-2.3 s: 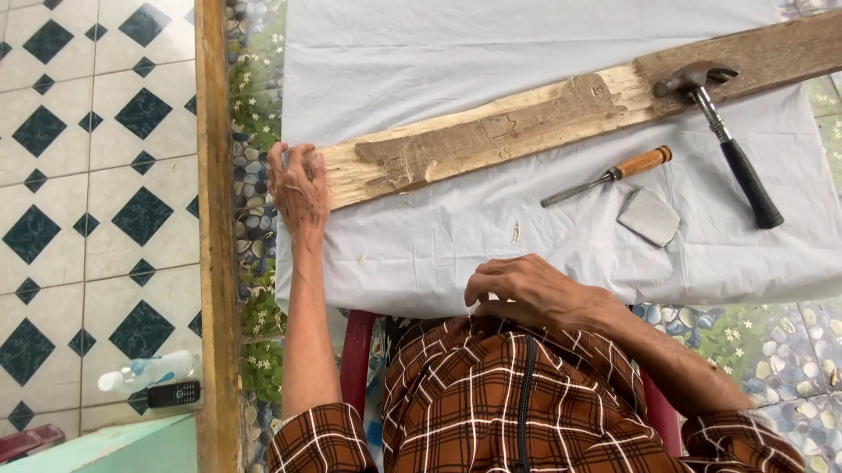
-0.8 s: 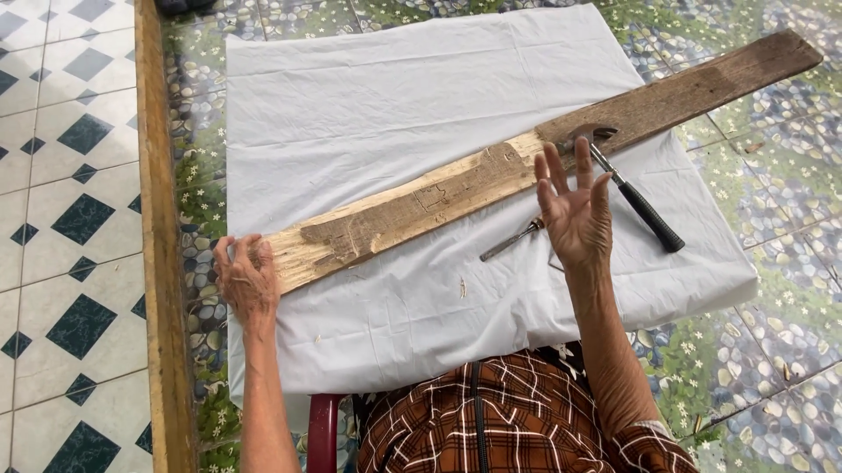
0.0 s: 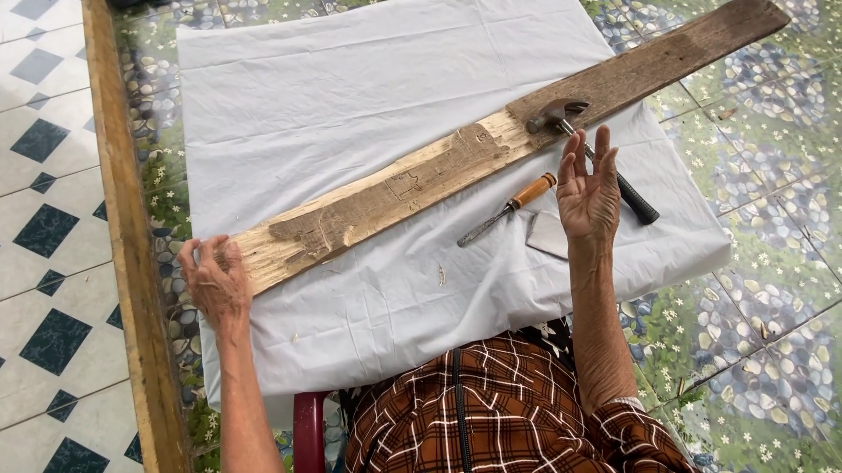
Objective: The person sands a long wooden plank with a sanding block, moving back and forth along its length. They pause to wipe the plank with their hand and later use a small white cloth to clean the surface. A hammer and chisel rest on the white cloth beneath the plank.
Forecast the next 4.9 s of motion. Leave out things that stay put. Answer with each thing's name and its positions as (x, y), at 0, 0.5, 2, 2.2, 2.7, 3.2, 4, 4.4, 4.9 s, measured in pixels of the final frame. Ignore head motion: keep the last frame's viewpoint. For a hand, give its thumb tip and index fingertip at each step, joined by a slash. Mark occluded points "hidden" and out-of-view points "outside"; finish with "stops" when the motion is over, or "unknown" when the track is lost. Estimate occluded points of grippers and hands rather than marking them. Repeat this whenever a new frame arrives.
right hand: (616, 153)/(601, 133) (537, 167)/(541, 162) (413, 213)/(403, 211) (385, 211)/(372, 216) (410, 207)/(401, 210) (498, 213)/(496, 200) (448, 212)/(416, 205) (468, 201)/(453, 194) (552, 222)/(564, 203)

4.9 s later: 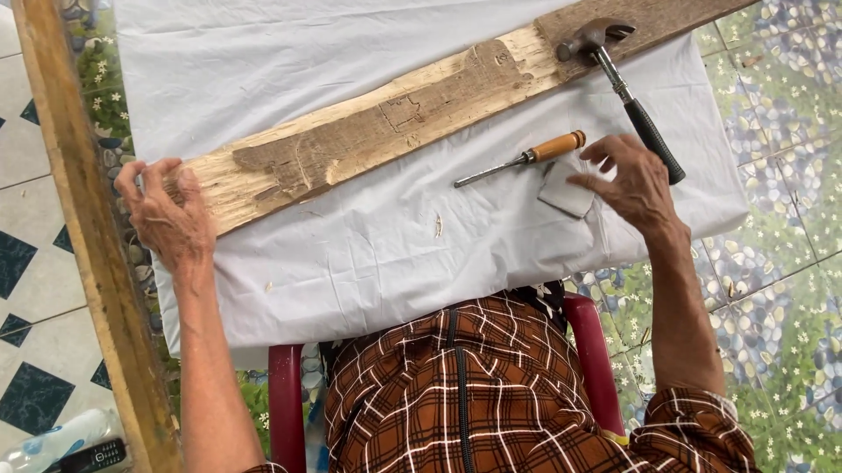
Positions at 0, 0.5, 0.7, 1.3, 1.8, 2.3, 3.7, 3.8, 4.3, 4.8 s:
small grey-white sanding pad: (566, 189) (531, 123) (495, 115) (492, 120) (428, 142) (459, 125) (370, 164) (394, 153) (430, 135) (377, 163)
right hand: (568, 180)/(584, 159) (536, 122)/(535, 116) (506, 108)/(497, 106) (507, 116)/(492, 110) (444, 139)/(428, 138) (466, 126)/(452, 129) (385, 157)/(374, 163) (410, 148)/(396, 155) (440, 129)/(421, 138) (395, 154)/(386, 160)

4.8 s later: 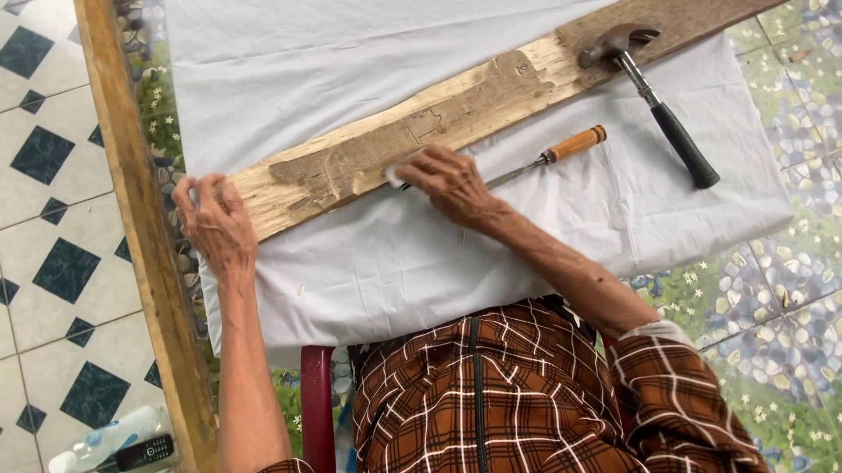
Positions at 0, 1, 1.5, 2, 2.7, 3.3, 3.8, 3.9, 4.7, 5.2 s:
small grey-white sanding pad: (400, 175) (500, 126) (485, 126) (481, 120) (471, 126) (505, 112) (472, 127) (428, 151) (424, 154) (404, 160)
right hand: (417, 165)/(409, 172) (508, 127)/(489, 131) (497, 122)/(479, 128) (484, 108)/(480, 115) (476, 110)/(471, 119) (502, 99)/(497, 109) (473, 114)/(473, 123) (436, 133)/(437, 139) (419, 145)/(418, 149) (410, 151)/(408, 159)

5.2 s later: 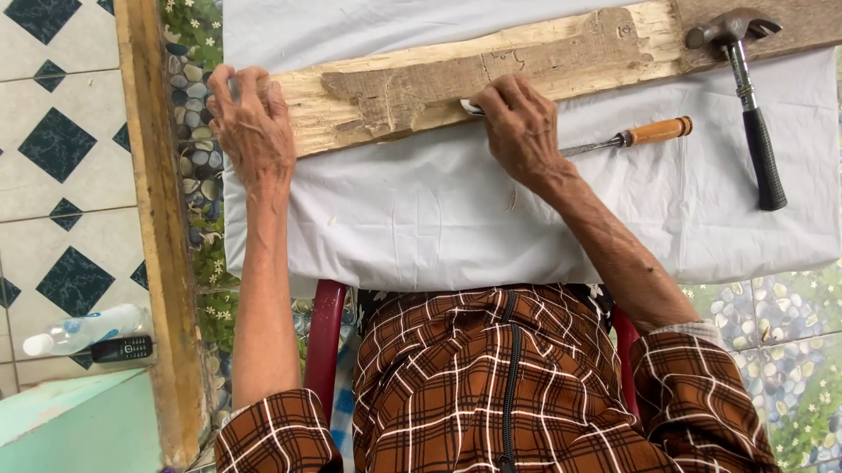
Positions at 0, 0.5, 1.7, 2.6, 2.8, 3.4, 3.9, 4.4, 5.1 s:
small grey-white sanding pad: (474, 106) (440, 116) (445, 113) (433, 118) (440, 114) (440, 131) (475, 112) (510, 105) (559, 93)
right hand: (484, 98)/(479, 106) (457, 100)/(448, 107) (457, 97)/(451, 105) (439, 102)/(432, 109) (446, 98)/(437, 106) (449, 122)/(445, 125) (485, 101)/(473, 107) (526, 93)/(513, 102) (566, 86)/(558, 90)

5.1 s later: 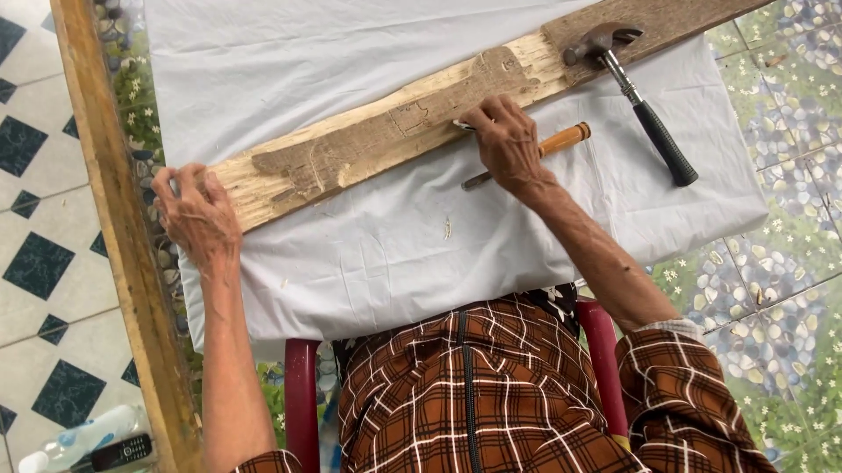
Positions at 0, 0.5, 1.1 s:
small grey-white sanding pad: (466, 125) (451, 138) (411, 157)
right hand: (469, 118)/(464, 122) (460, 133)/(449, 137) (423, 148)/(413, 152)

